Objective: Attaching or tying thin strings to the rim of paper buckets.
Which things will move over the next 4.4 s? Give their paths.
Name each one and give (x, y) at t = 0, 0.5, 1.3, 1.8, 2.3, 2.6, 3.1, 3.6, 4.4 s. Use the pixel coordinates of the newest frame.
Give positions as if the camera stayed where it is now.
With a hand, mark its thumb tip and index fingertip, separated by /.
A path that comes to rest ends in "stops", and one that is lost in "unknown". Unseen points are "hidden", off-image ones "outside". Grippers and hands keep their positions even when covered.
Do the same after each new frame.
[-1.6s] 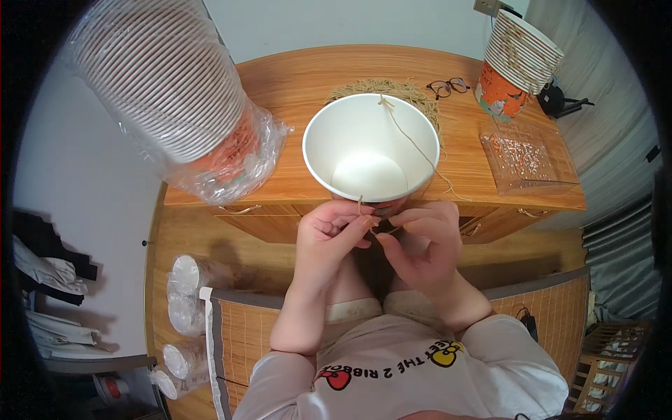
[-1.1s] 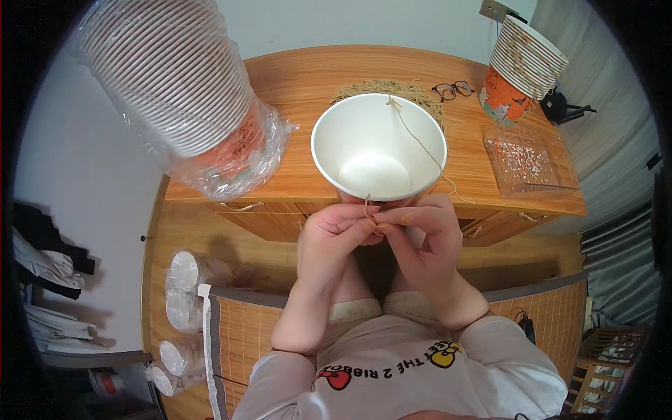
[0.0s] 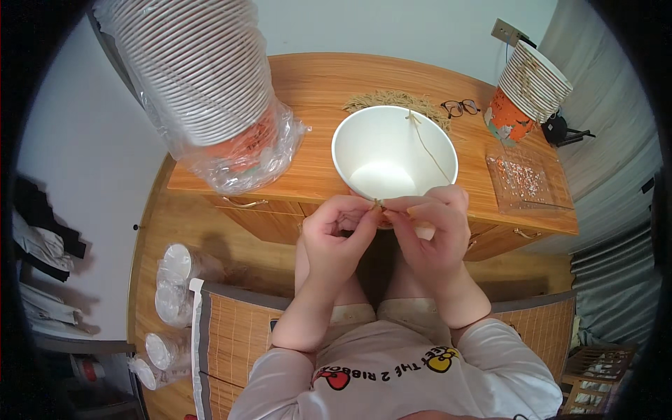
thin tan string: (439, 166) (438, 165) (439, 166) (440, 167) (440, 168) (441, 168) (444, 171) (454, 173) (451, 174)
left hand: (374, 213)/(369, 204) (374, 217)/(367, 210) (374, 216)/(369, 211) (375, 217)/(372, 214) (380, 215)/(374, 212) (381, 216)/(374, 213) (382, 218)/(377, 213) (388, 222)/(398, 220) (388, 215)/(389, 208)
right hand: (389, 213)/(391, 209) (385, 214)/(386, 206) (388, 215)/(385, 208) (388, 217)/(386, 204) (398, 217)/(424, 216) (397, 215)/(418, 211) (405, 212)/(415, 212) (413, 229)/(443, 233) (409, 227)/(431, 229)

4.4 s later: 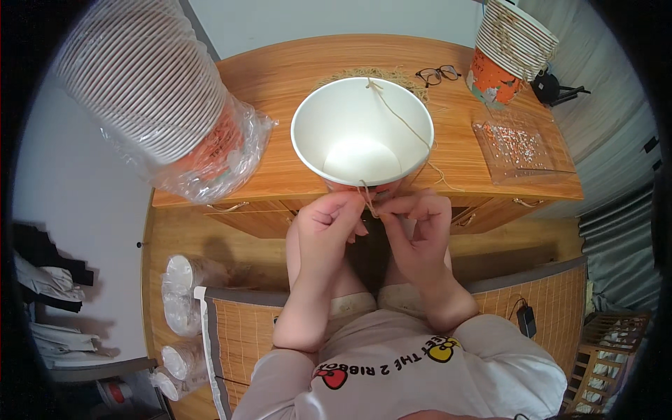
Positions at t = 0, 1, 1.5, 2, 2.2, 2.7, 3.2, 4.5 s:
orange paper bucket with white inside: (362, 136) (392, 197) (496, 56) outside (517, 17) (507, 18) (526, 16) (526, 16)
thin tan string: (427, 149) (456, 157) (519, 65) (539, 28) hidden hidden hidden hidden
left hand: (361, 203)/(362, 195) (352, 269)/(344, 273) (151, 183)/(147, 161) unknown
right hand: (388, 213)/(411, 213) (460, 182)/(453, 160) (557, 67)/(549, 44) (549, 6)/(545, 13) (552, 18)/(551, 23) (535, 35)/(535, 40) (528, 85)/(528, 78) (626, 325)/(629, 316)

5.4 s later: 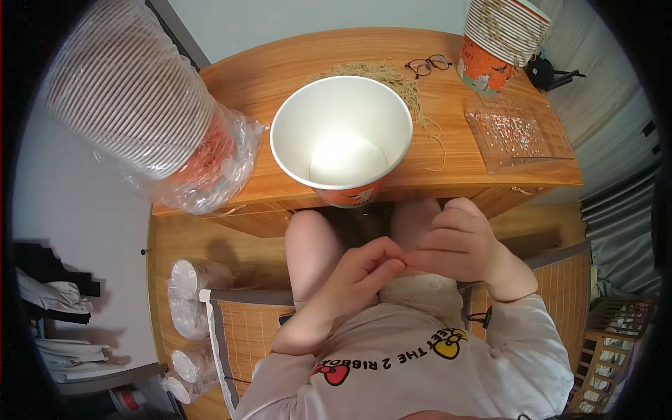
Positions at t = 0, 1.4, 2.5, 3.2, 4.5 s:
thin tan string: (284, 212) (361, 261) (361, 247) (347, 211) (353, 216)
left hand: (399, 262)/(401, 262) (339, 205)/(337, 221) (348, 207)/(341, 207) (337, 216)/(346, 207) (345, 216)/(340, 210)
right hand: (423, 264)/(413, 257) (371, 198)/(369, 185) (356, 199)/(347, 191) (364, 245)/(369, 244) (364, 231)/(376, 217)

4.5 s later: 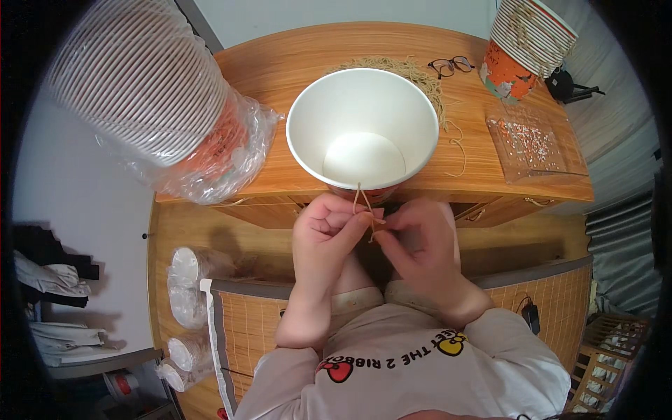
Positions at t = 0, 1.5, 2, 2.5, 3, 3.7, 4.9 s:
thin tan string: (371, 217) (359, 202) (357, 201) (360, 204) (366, 204) (366, 206) (368, 200)
left hand: (363, 217)/(358, 210) (363, 214)/(355, 208) (355, 208)/(349, 201) (357, 208)/(349, 200) (362, 206)/(352, 195) (358, 205)/(355, 198) (363, 197)/(358, 198)
right hand: (380, 234)/(395, 221) (378, 215)/(386, 207) (367, 200)/(392, 204) (372, 201)/(404, 199) (376, 199)/(408, 190) (375, 199)/(375, 189) (382, 196)/(398, 195)

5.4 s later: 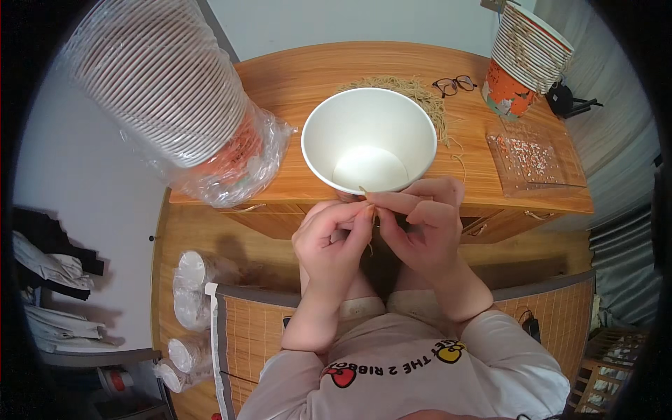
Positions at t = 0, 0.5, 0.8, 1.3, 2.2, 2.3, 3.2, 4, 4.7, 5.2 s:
orange paper bucket with white inside: (369, 145) (369, 146) (368, 145) (367, 146) (368, 145) (368, 146) (409, 233) (425, 264) (428, 273) (426, 271)
thin tan string: (373, 215) (372, 214) (373, 218) (374, 213) (373, 217) (370, 214) (375, 306) (418, 339) (418, 353) (415, 352)
left hand: (366, 209)/(360, 205) (364, 210)/(357, 205) (363, 210)/(362, 203) (375, 214)/(369, 208) (367, 217)/(372, 211) (369, 222)/(374, 215) (368, 298)/(366, 307) (406, 334)/(409, 332) (407, 351)/(414, 349) (405, 349)/(409, 344)
right hand: (379, 209)/(379, 197) (393, 210)/(416, 214) (384, 221)/(408, 211) (381, 215)/(404, 205) (378, 234)/(399, 211) (378, 241)/(397, 217) (467, 200)/(465, 163) (458, 211)/(441, 196) (470, 227)/(447, 209) (462, 222)/(444, 207)

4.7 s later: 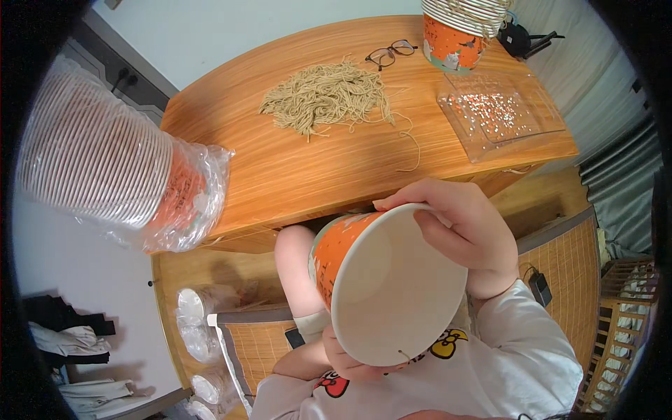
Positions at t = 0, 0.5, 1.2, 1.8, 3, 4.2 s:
orange paper bucket with white inside: (386, 281) (384, 278) (391, 274) (417, 290) (342, 240) (293, 173)
thin tan string: (404, 356) (402, 355) (378, 355) (350, 322) (318, 309) (291, 178)
left hand: (393, 355)/(398, 353) (392, 352)/(392, 348) (396, 329)/(394, 325) (344, 329)/(349, 330) (304, 308)/(305, 312) (342, 255)/(358, 241)
right hand: (428, 216)/(394, 205) (419, 213)/(392, 202) (422, 197)/(409, 197) (532, 103)/(532, 99) (483, 310)/(472, 309) (331, 246)/(326, 236)

